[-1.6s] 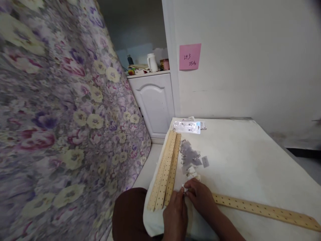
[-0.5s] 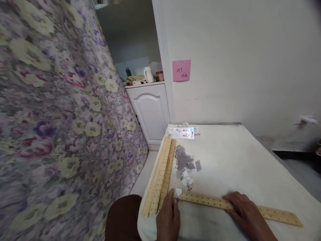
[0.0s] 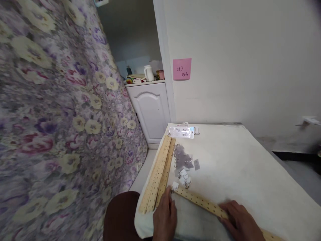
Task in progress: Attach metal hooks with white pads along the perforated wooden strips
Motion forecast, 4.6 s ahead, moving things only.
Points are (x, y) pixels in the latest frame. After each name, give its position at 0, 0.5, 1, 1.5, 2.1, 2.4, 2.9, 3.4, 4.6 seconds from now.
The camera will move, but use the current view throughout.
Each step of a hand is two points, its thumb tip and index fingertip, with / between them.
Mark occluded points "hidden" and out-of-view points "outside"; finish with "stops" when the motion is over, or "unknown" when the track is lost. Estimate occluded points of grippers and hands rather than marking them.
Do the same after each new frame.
metal hook with white pad: hidden hidden hidden (195, 178) (195, 176) (195, 175) (197, 174) (199, 179) (190, 186)
left hand: (172, 201)/(169, 187) (172, 203)/(170, 188) (171, 204)/(171, 189) (171, 203)/(170, 189) (171, 200)/(169, 186) (171, 198)/(169, 185) (171, 198)/(169, 185) (172, 201)/(170, 187) (190, 187)/(189, 187)
right hand: (222, 217)/(218, 208) (216, 209)/(215, 205) (190, 186)/(192, 188) (198, 183)/(200, 187) (199, 181)/(200, 186) (200, 182)/(199, 185) (201, 181)/(200, 183) (201, 183)/(201, 186) (196, 193)/(197, 194)

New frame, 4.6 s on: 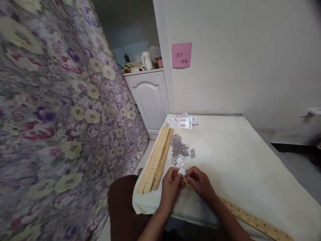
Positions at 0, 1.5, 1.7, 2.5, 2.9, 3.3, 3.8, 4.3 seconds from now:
metal hook with white pad: (183, 172) (178, 182) (177, 181) (179, 181) (183, 180) stops
left hand: (182, 173)/(182, 173) (178, 183)/(176, 187) (177, 183)/(176, 186) (179, 180)/(179, 184) (179, 181)/(178, 182) (181, 190)/(182, 186) (181, 186)/(184, 186) (181, 186)/(183, 186)
right hand: (188, 178)/(189, 178) (183, 188)/(181, 180) (183, 187)/(182, 181) (183, 184)/(182, 181) (184, 177)/(185, 179) (185, 174)/(187, 176) stops

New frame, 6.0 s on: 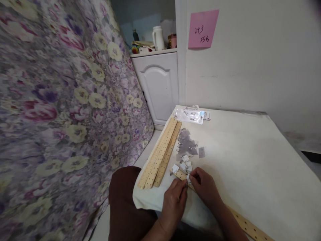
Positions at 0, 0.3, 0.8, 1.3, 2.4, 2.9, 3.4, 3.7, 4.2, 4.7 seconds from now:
metal hook with white pad: (189, 179) (188, 180) (190, 184) (180, 198) stops
metal hook with white pad: hidden hidden hidden hidden hidden (184, 159) (200, 168) (205, 174) (204, 178) (204, 175)
metal hook with white pad: hidden hidden hidden hidden hidden hidden (200, 172) (205, 178) (202, 180) (202, 180)
left hand: (186, 188)/(190, 182) (186, 188)/(191, 182) (186, 188)/(191, 182) (184, 188)/(185, 179) (179, 186)/(182, 179) (178, 187)/(182, 180) (180, 187)/(183, 180) (181, 186)/(184, 179) (183, 191)/(186, 188) (187, 195)/(194, 193)
right hand: (192, 177)/(192, 179) (191, 178)/(192, 179) (191, 178)/(192, 178) (207, 194)/(208, 187) (210, 194)/(208, 189) (184, 167)/(183, 165) (201, 166)/(201, 167) (206, 170)/(206, 171) (207, 172)/(207, 172) (202, 188)/(199, 189)

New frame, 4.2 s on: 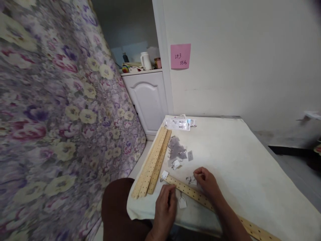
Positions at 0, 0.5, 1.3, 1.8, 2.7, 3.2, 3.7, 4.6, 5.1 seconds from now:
metal hook with white pad: (183, 202) (183, 202) (182, 195) (178, 184) stops
left hand: (175, 193)/(178, 190) (179, 197)/(185, 194) (177, 195)/(180, 198) (174, 192)/(175, 192) (173, 192)/(175, 193) stops
right hand: (195, 173)/(196, 174) (191, 188)/(189, 190) (184, 197)/(184, 195) (181, 181)/(176, 179) (180, 179)/(175, 178) (181, 180)/(176, 178) stops

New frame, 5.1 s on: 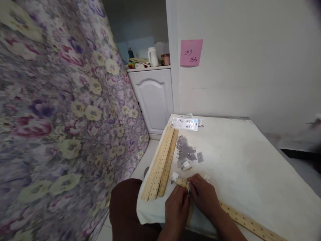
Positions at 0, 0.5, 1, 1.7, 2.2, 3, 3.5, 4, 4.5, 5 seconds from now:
metal hook with white pad: (206, 177) (206, 177) (206, 177) (206, 177) (206, 177) (206, 177) (204, 173) (211, 166) (212, 172) (207, 201)
left hand: (187, 195)/(190, 195) (187, 196)/(190, 189) (188, 195)/(192, 187) (187, 195)/(189, 187) (188, 194)/(190, 184) (188, 193)/(185, 181) (185, 192)/(182, 182) (185, 190)/(181, 181) (193, 197)/(192, 191) (205, 198)/(204, 198)
right hand: (193, 184)/(187, 182) (192, 184)/(187, 183) (192, 184)/(187, 183) (194, 184)/(187, 178) (195, 186)/(190, 184) (219, 178)/(209, 174) (210, 170)/(208, 172) (213, 164)/(213, 168) (219, 180)/(215, 180) (218, 207)/(210, 207)

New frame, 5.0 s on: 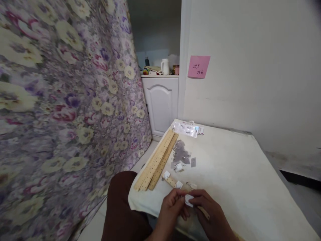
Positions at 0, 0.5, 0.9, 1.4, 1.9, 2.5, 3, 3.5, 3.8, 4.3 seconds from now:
metal hook with white pad: (189, 199) (191, 209) (188, 215) (189, 212) (188, 209) (196, 202) (194, 198) stops
left hand: (187, 196)/(188, 197) (189, 204)/(188, 206) (190, 207)/(186, 209) (188, 203)/(188, 205) (191, 215)/(188, 220) (184, 213)/(186, 208) (187, 210)/(191, 205) (187, 208)/(191, 206) (186, 210)/(190, 206) (186, 209)/(191, 200)
right hand: (197, 206)/(190, 204) (189, 209)/(190, 209) (188, 216)/(190, 216) (189, 211)/(191, 210) (190, 208)/(188, 207) (199, 200)/(194, 198) (196, 193)/(191, 192) stops

